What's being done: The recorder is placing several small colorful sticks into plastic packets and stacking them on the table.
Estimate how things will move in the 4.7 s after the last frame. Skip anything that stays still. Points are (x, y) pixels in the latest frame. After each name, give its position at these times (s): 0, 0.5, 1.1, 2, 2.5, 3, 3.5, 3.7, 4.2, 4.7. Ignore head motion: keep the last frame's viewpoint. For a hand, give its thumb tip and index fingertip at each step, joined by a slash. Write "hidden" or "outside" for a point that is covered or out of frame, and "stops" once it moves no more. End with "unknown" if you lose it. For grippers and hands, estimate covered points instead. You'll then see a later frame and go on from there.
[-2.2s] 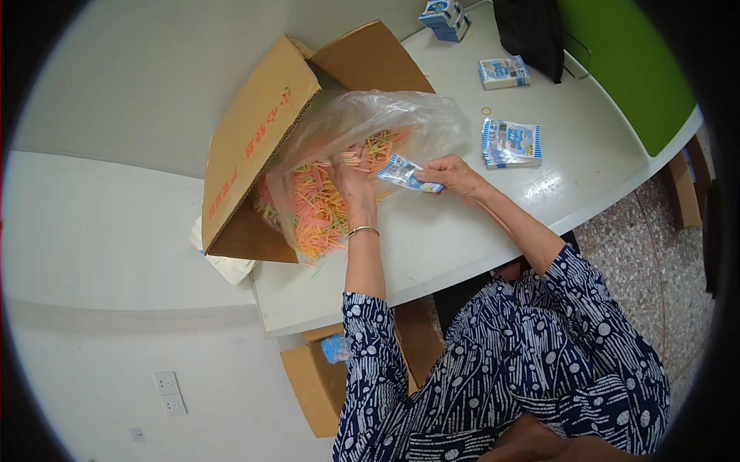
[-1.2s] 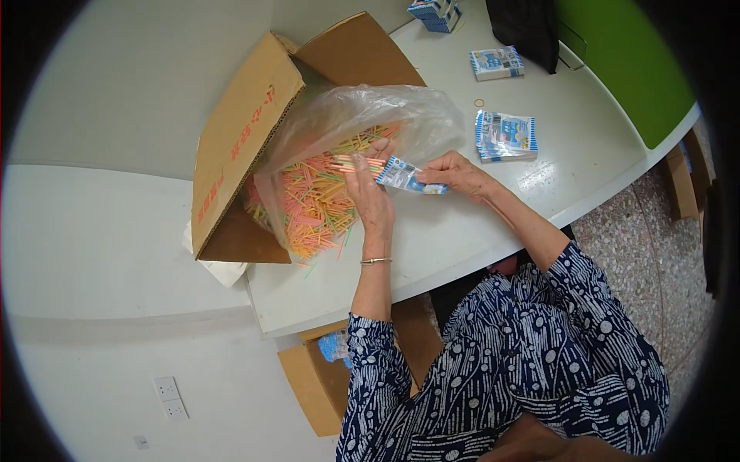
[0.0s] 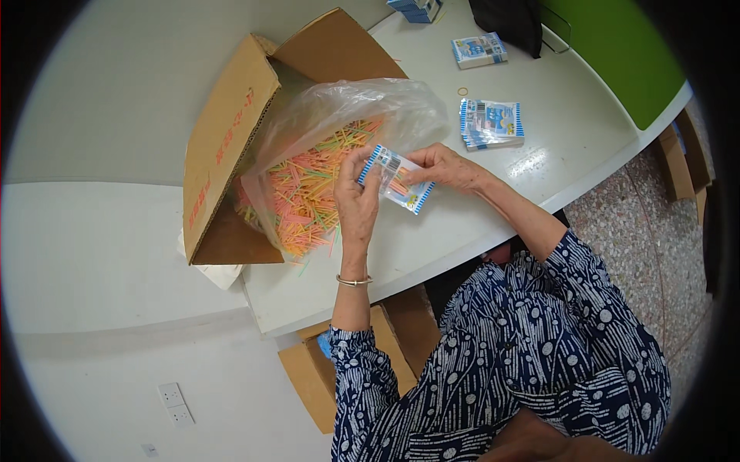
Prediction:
blue and white plastic packet: (395, 179) (408, 189) (425, 192) (436, 203) stops
blue and white plastic packet: (493, 120) (493, 120) (493, 120) (436, 163) (416, 190) (414, 188) (409, 193) (410, 191) (406, 167) (380, 141)
bunch of colorful sticks: (400, 185) (413, 190) (426, 199) (436, 199) (436, 199) (436, 199) (436, 199) (436, 199) (436, 199) hidden
bunch of orange and pink sticks: hidden hidden hidden hidden hidden hidden hidden hidden (323, 157) (364, 166)
left hand: (379, 167)/(370, 151) (398, 177)/(389, 164) (414, 180)/(406, 166) (426, 159)/(421, 151) (400, 176)/(404, 180) (337, 162)/(334, 153) (335, 158)/(333, 146) (328, 149)/(328, 131) (296, 141)/(308, 132) (363, 150)/(364, 149)
right hand: (403, 179)/(393, 173) (409, 199)/(411, 199) (429, 203)/(434, 196) (453, 155)/(444, 136) (420, 178)/(423, 180) (420, 177)/(430, 182) (416, 182)/(424, 185) (417, 182)/(424, 184) (415, 163)/(419, 173) (387, 145)/(379, 146)

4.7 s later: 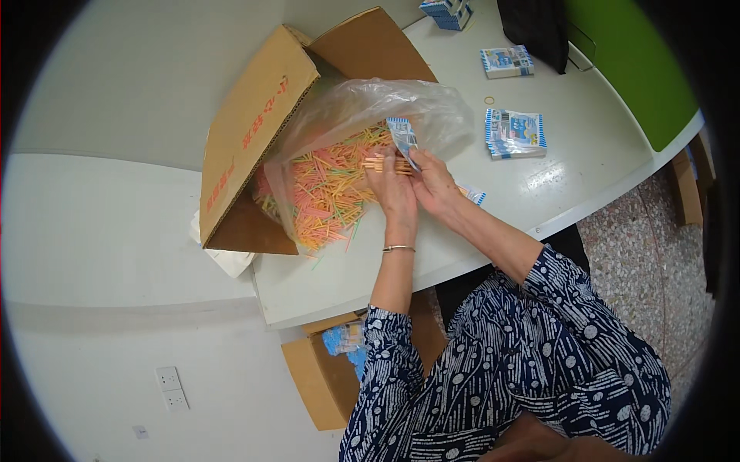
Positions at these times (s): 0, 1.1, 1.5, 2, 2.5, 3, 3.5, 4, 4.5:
blue and white plastic packet: (405, 142) (429, 185) (435, 189) (437, 189) (440, 189) (438, 185) (436, 176) (449, 193) (466, 199)
bunch of orange and pink sticks: (387, 165) (373, 164) (380, 170) (384, 173) (398, 179) (413, 181) (419, 171) (450, 202) (466, 203)
left hand: (387, 150)/(388, 148) (353, 146)/(374, 143) (364, 153)/(387, 149) (370, 154)/(390, 150) (396, 164)/(408, 158) (378, 153)/(394, 145) (388, 158)/(392, 149) (432, 185)/(428, 171) (433, 183)/(429, 174)
right hand: (411, 147)/(403, 147) (435, 179)/(433, 186) (437, 178)/(439, 186) (441, 182)/(437, 190) (442, 184)/(436, 191) (443, 183)/(435, 188) (443, 175)/(432, 177) (448, 192)/(445, 196) (480, 156)/(482, 139)

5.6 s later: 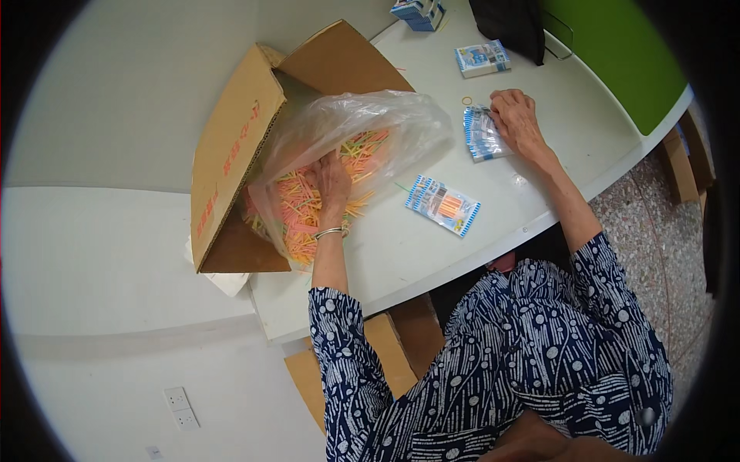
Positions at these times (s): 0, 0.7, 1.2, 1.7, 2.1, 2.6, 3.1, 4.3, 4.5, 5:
blue and white plastic packet: (490, 131) (444, 167) (423, 187) (429, 203) (427, 216) (428, 207) (429, 211) (432, 219) (432, 214) (421, 204)
bunch of mostly pink sticks: hidden (330, 173) (355, 177) (361, 181) (367, 185) (359, 193) (360, 195) (384, 206) (391, 205) (428, 205)
left hand: (341, 159)/(334, 143) (322, 162)/(328, 158) (347, 167)/(353, 161) (353, 172)/(361, 167) (357, 176)/(369, 167) (349, 185)/(359, 181) (350, 187)/(360, 182) (390, 202)/(402, 196) (400, 203)/(396, 181) (411, 198)/(401, 177)
right hand: (495, 114)/(496, 108) (444, 158)/(449, 156) (425, 176)/(426, 180) (421, 191)/(427, 189) (421, 208)/(428, 202) (425, 194)/(439, 202) (429, 193)/(433, 205) (430, 200)/(422, 206) (430, 198)/(423, 203) (427, 194)/(420, 195)

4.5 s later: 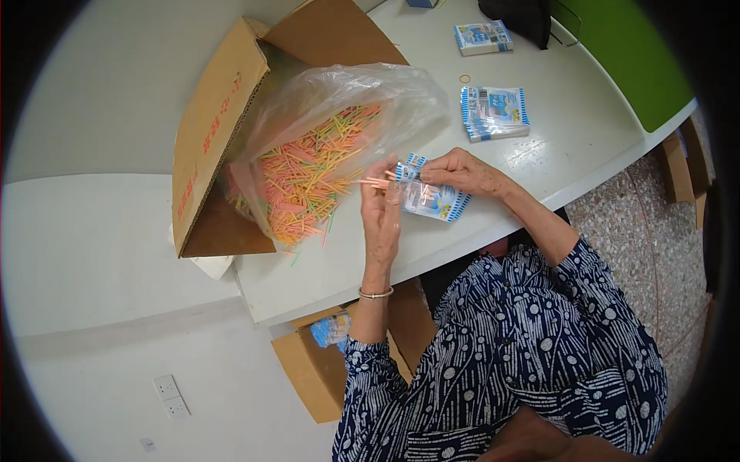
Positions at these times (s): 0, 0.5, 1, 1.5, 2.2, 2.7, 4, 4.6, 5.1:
blue and white plastic packet: (427, 195) (419, 185) (417, 190) (420, 174) (422, 162) (424, 168) (434, 173) (436, 184) (449, 198)
bunch of mostly pink sticks: (383, 185) (425, 186) (425, 188) (426, 179) (425, 170) (427, 173) (432, 180) (436, 194) (446, 198)
small bunch of yellow sticks: hidden hidden hidden hidden hidden (336, 132) (418, 173) (436, 187) (447, 188)
left hand: (392, 183)/(388, 160) (404, 178)/(393, 155) (414, 182)/(396, 154) (327, 144)/(325, 138) (328, 130)/(326, 130) (339, 130)/(325, 115) (407, 166)/(407, 150) (424, 176)/(416, 159) (351, 134)/(338, 116)
right hand: (424, 178)/(416, 183) (421, 174)/(412, 174) (420, 203)/(419, 203) (426, 185)/(426, 185) (422, 175)/(420, 180) (422, 177)/(426, 188) (422, 183)/(419, 191) (451, 150)/(455, 134) (490, 107)/(493, 103)

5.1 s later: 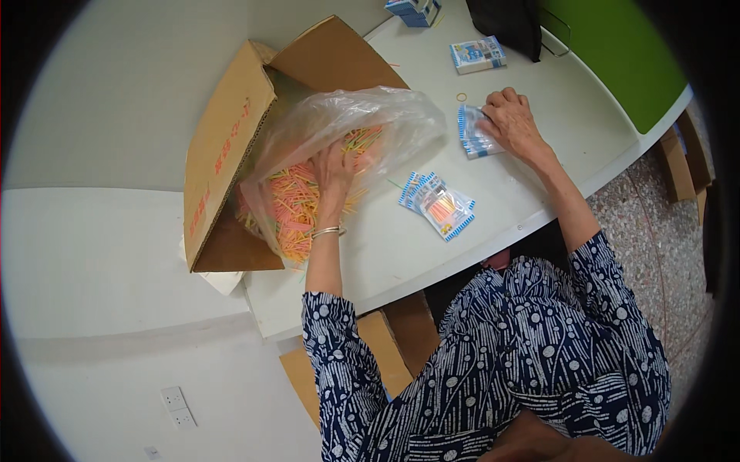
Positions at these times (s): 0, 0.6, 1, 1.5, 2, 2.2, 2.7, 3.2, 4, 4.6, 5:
blue and white plastic packet: (486, 129) (485, 128) (481, 123) (478, 139) (446, 188) (446, 195) (430, 179) (421, 199) (418, 196) (418, 203) (423, 209)
bunch of pink and yellow sticks: hidden hidden hidden (343, 142) (329, 149) (329, 155) (341, 165) (375, 169) (363, 176) (363, 178) (371, 179)
left hand: (356, 153)/(344, 136) (375, 142)/(367, 117) (370, 143)/(356, 127) (354, 137)/(347, 138) (339, 145)/(333, 142) (334, 148)/(327, 144) (326, 151)/(337, 149) (384, 164)/(387, 167) (361, 164)/(370, 167) (350, 161)/(370, 166) (364, 166)/(389, 167)
right hand: (488, 123)/(491, 119) (495, 121)/(495, 109) (492, 109)/(491, 103) (477, 120)/(476, 113) (442, 175)/(443, 157) (442, 183)/(445, 173) (431, 160)/(436, 162) (415, 182)/(423, 180) (417, 189)/(430, 188) (425, 189)/(425, 200) (426, 195)/(427, 206)

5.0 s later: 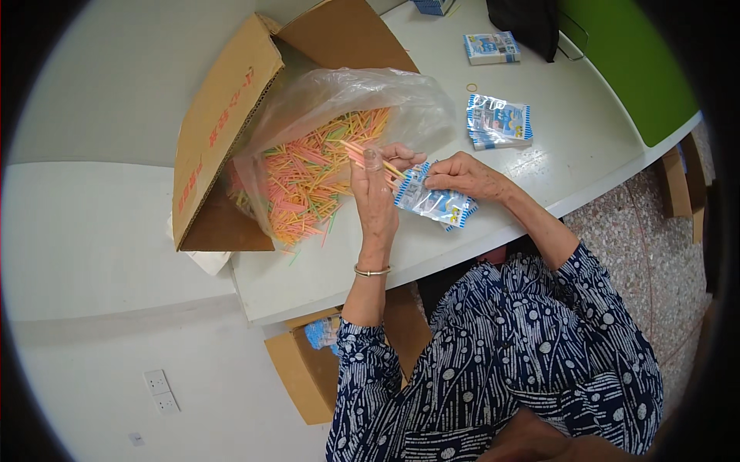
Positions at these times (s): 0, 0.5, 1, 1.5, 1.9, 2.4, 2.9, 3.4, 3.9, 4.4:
blue and white plastic packet: (431, 196) (430, 206) (435, 206) (437, 208) (441, 205) (433, 201) (427, 193) (427, 181) (428, 170) (425, 187)
bunch of pink and yellow sticks: (372, 163) (367, 177) (365, 184) (365, 179) (392, 183) (435, 197) (434, 196) (431, 183) (433, 176) (430, 191)
left hand: (367, 148)/(392, 151) (364, 165)/(385, 160) (356, 170)/(371, 167) (355, 166)/(374, 165) (396, 174)/(407, 173) (415, 181)/(412, 159) (417, 175)/(412, 153) (357, 118)/(345, 118) (341, 118)/(333, 122) (383, 146)/(363, 127)
right hand: (428, 184)/(428, 195) (428, 190)/(431, 200) (433, 192)/(441, 201) (434, 198)/(434, 204) (436, 193)/(432, 198) (434, 180)/(422, 177) (432, 203)/(433, 205) (429, 182)/(431, 192) (431, 175)/(427, 186) (430, 192)/(430, 202)

